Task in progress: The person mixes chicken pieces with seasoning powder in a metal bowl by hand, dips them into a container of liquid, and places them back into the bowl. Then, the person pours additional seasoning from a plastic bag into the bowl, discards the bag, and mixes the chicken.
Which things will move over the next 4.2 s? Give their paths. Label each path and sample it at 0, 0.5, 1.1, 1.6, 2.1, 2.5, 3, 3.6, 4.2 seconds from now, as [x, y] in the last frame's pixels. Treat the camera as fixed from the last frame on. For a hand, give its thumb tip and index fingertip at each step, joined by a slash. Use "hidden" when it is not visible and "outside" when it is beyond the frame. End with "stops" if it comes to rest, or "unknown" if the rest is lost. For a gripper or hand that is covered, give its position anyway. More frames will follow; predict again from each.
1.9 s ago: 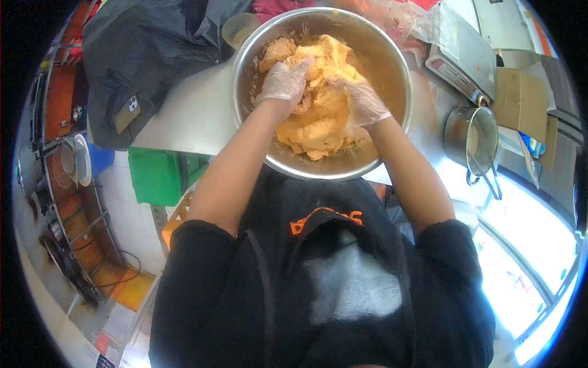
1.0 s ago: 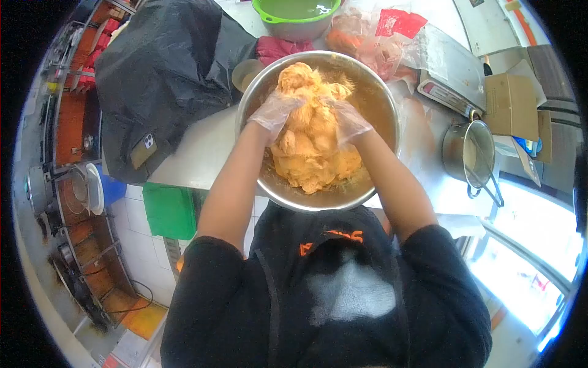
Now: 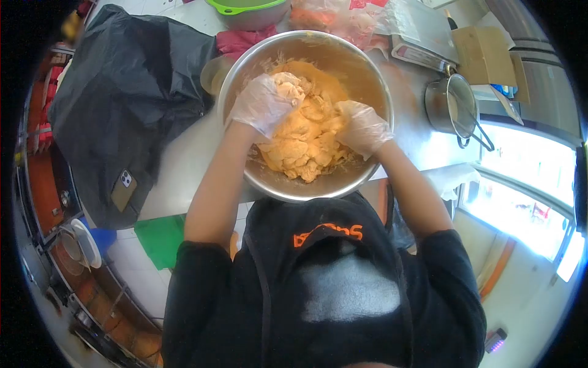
bunch of seasoned chicken pieces: [340, 118] [360, 114] [363, 105] [367, 112] [364, 107] [356, 103] [346, 107] [368, 116] [342, 100]
left hand: [302, 96]/[291, 87] [335, 95]/[320, 87] [300, 69]/[300, 59] [286, 80]/[282, 80] [314, 70]/[312, 60] [343, 96]/[338, 95] [302, 101]/[301, 90] [309, 91]/[297, 87] [321, 83]/[317, 90]
right hand: [339, 123]/[343, 115] [355, 110]/[355, 106] [360, 104]/[357, 99] [368, 111]/[363, 104] [362, 107]/[358, 106] [351, 99]/[349, 100] [347, 110]/[352, 109] [366, 119]/[368, 114] [335, 110]/[339, 95]

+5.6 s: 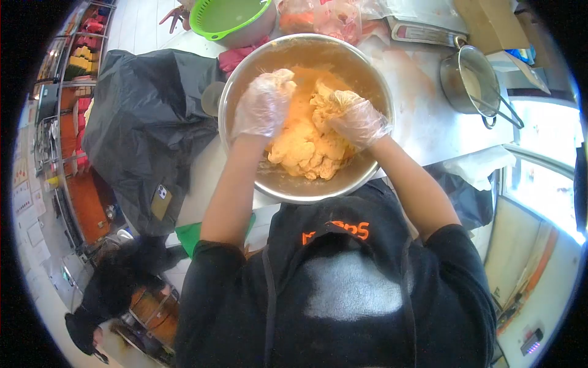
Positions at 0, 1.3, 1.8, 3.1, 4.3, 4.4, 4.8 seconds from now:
bunch of seasoned chicken pieces: [333, 105] [331, 91] [322, 68] [231, 4] outside outside [247, 25]
left hand: [290, 86]/[287, 80] [240, 64]/[259, 67] [268, 83]/[267, 86] [269, 92]/[265, 97] [275, 94]/[268, 97] [274, 94]/[267, 97] [275, 114]/[269, 109]
right hand: [334, 114]/[328, 95] [328, 108]/[327, 88] [315, 67]/[315, 47] [226, 12]/[223, 2] outside outside [253, 16]/[236, 10]

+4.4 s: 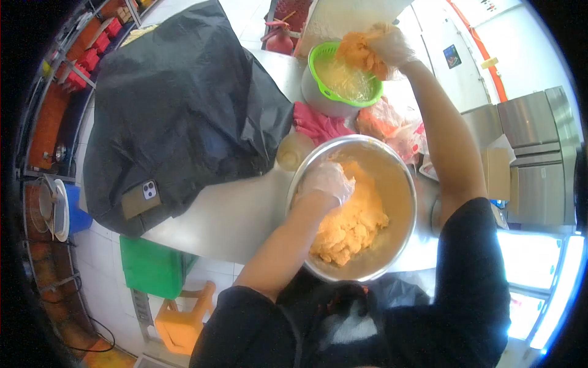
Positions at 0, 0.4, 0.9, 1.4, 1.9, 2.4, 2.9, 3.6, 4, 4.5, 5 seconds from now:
bunch of seasoned chicken pieces: [362, 53] [385, 121] [347, 173] stops
bunch of seasoned chicken pieces: hidden hidden hidden [385, 213] [394, 206] [373, 206] [387, 201] [396, 202] [400, 202] [399, 206] [380, 208]
left hand: [351, 181]/[334, 176] [329, 194]/[323, 185] [311, 208]/[307, 203] [317, 229]/[312, 221] [325, 212]/[314, 205] [376, 209]/[377, 211] [369, 235]/[360, 227] [365, 221]/[356, 210] [359, 239]/[355, 224] [373, 204]/[372, 194] [380, 205]/[364, 200]
right hand: [367, 39]/[371, 32] [405, 127]/[396, 109] [377, 184]/[375, 170] [389, 226]/[383, 216] [393, 207]/[391, 207] [374, 214]/[366, 202] [388, 206]/[384, 203] [396, 205]/[393, 200] [398, 205]/[395, 202] [399, 210]/[396, 209] [381, 214]/[378, 208]

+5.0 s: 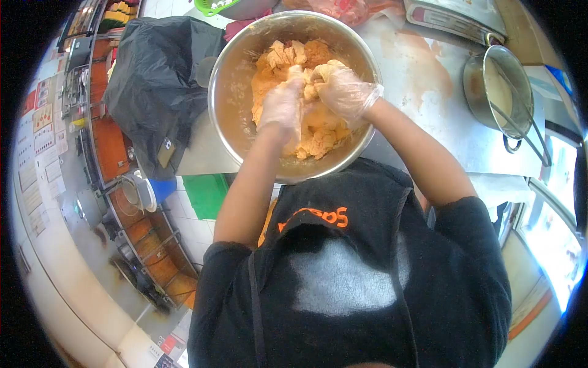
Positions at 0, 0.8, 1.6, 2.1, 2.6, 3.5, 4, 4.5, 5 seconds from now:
bunch of seasoned chicken pieces: [318, 80] [334, 59] [317, 73] [311, 93] [309, 96] [317, 96] [317, 94] [319, 93] [317, 89]
left hand: [303, 77]/[301, 77] [338, 119]/[336, 114] [308, 82]/[304, 78] [292, 93]/[291, 90] [278, 92]/[280, 86] [247, 127]/[245, 124] [286, 104]/[278, 94] [275, 107]/[272, 102] [251, 106]/[248, 103]
right hand: [314, 87]/[314, 81] [324, 66]/[326, 54] [314, 91]/[294, 69] [326, 110]/[317, 96] [330, 116]/[325, 104] [310, 104]/[305, 85] [315, 84]/[311, 82] stops

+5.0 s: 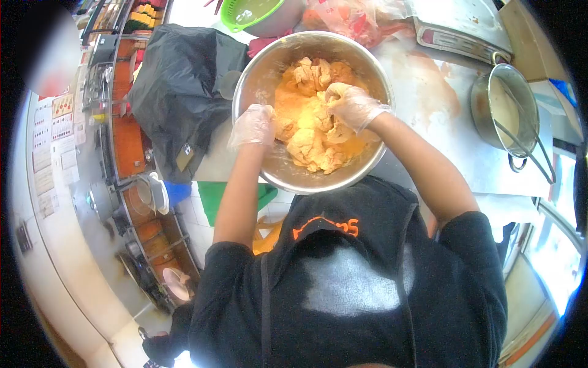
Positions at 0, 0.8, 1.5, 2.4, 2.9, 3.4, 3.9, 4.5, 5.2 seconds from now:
bunch of seasoned chicken pieces: [332, 109] [326, 107] [323, 113] [325, 113] [325, 110] [325, 107] [319, 108] [311, 109] [317, 104]
left hand: [270, 121]/[267, 117] [326, 101]/[324, 106] [289, 130]/[287, 119] [289, 125]/[292, 105] [290, 105]/[288, 104] [314, 118]/[311, 111] [308, 119]/[317, 112] [288, 107]/[294, 101] [308, 109]/[316, 103]
right hand: [331, 104]/[329, 102] [320, 115]/[322, 110] [333, 118]/[324, 109] [333, 112]/[325, 104] [329, 109]/[322, 104] [321, 97]/[322, 98] [316, 119]/[320, 90] [321, 111]/[327, 99] [306, 108]/[335, 98]

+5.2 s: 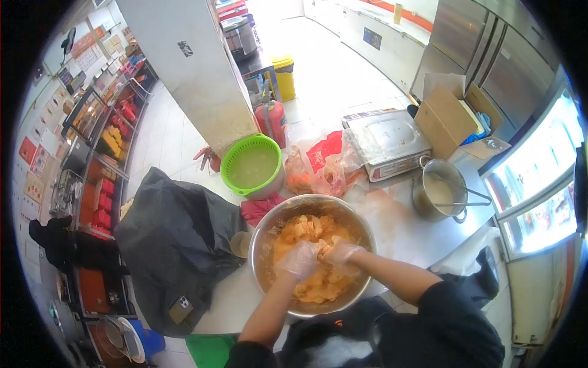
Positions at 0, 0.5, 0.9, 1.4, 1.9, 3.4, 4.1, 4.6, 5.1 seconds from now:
bunch of seasoned chicken pieces: [324, 251] [321, 260] [328, 263] [332, 263] [327, 262] [253, 156] [247, 166] [239, 155] [233, 147]
left hand: [322, 256]/[325, 251] [321, 266]/[323, 252] [324, 268]/[326, 256] [326, 267]/[326, 260] [298, 255]/[294, 238] [292, 270]/[288, 270] stops
right hand: [319, 256]/[331, 244] [320, 265]/[325, 253] [323, 266]/[323, 256] [326, 262]/[329, 255] [331, 266]/[335, 253] [248, 149]/[250, 144] [241, 170]/[249, 163] [228, 144]/[235, 136] [219, 136]/[229, 128]

